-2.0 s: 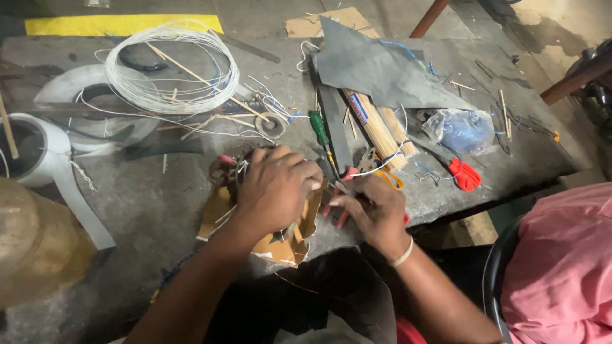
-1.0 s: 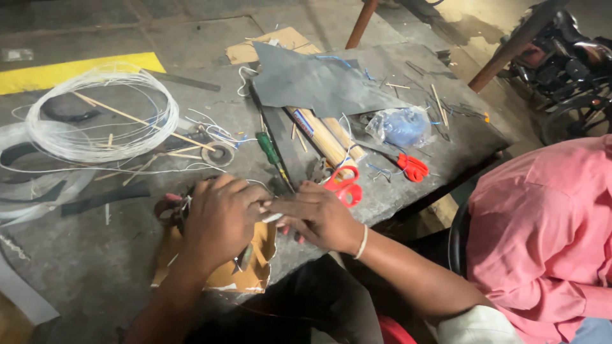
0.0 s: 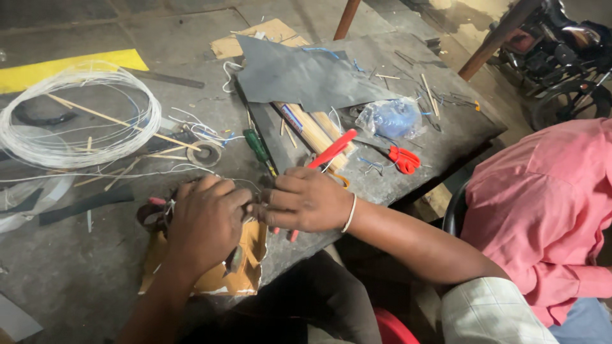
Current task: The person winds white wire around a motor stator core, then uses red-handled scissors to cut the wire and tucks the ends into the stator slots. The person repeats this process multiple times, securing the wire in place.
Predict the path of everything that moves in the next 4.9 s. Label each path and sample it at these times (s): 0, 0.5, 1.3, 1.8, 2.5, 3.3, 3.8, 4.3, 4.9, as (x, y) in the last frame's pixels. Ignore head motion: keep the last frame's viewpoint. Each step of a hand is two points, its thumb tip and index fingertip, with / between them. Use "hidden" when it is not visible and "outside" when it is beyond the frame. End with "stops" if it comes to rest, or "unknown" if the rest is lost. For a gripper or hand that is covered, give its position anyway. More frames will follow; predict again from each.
red-handled scissors: (327, 154) (372, 201) (364, 215) (360, 193) (351, 179) stops
left hand: (242, 209)/(244, 203) (260, 207)/(260, 203) (259, 197)/(260, 197) (259, 202)/(261, 199) (214, 254)/(241, 240) (228, 212)/(234, 188) (232, 209)/(244, 190) (237, 210)/(244, 195) (238, 209)/(241, 200)
right hand: (276, 214)/(252, 208) (302, 224)/(308, 208) (300, 216)/(298, 199) (311, 219)/(302, 200) (288, 189)/(271, 189) (263, 204)/(257, 199) (257, 209)/(250, 206) (255, 212)/(250, 206) (255, 201)/(253, 208)

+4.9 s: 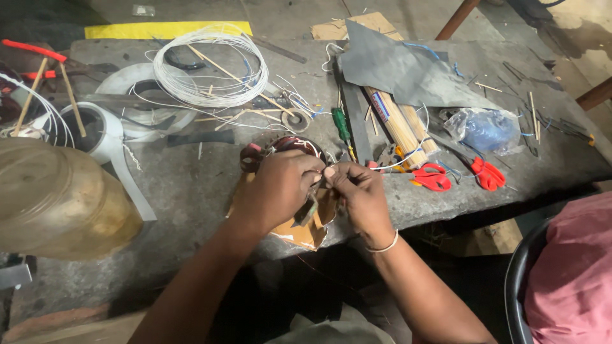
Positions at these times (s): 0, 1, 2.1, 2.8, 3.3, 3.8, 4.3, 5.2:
left hand: (318, 172)/(322, 166) (313, 170)/(323, 163) (312, 175)/(317, 165) (313, 175)/(317, 167) (302, 182)/(306, 180) (312, 177)/(316, 175) stops
right hand: (330, 172)/(326, 178) (331, 171)/(328, 184) (322, 181)/(320, 180) (320, 177)/(318, 180) (312, 180)/(309, 188) (335, 190)/(325, 174) (320, 178)/(317, 181) (337, 188)/(333, 181)

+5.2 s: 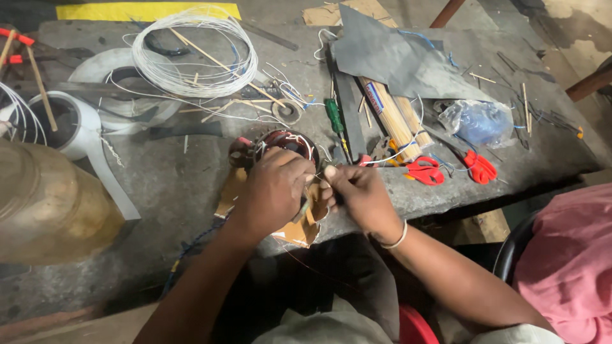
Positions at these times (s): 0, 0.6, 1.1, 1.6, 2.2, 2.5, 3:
left hand: (305, 173)/(310, 170) (305, 174)/(311, 170) (303, 174)/(308, 169) (280, 176)/(287, 172) (285, 176)/(290, 173) (288, 175)/(292, 172) (290, 176)/(295, 170)
right hand: (330, 182)/(325, 175) (327, 173)/(322, 178) (325, 189)/(317, 171) (297, 178)/(301, 194) (317, 195)/(305, 174) (306, 186)/(308, 172) (314, 185)/(309, 171)

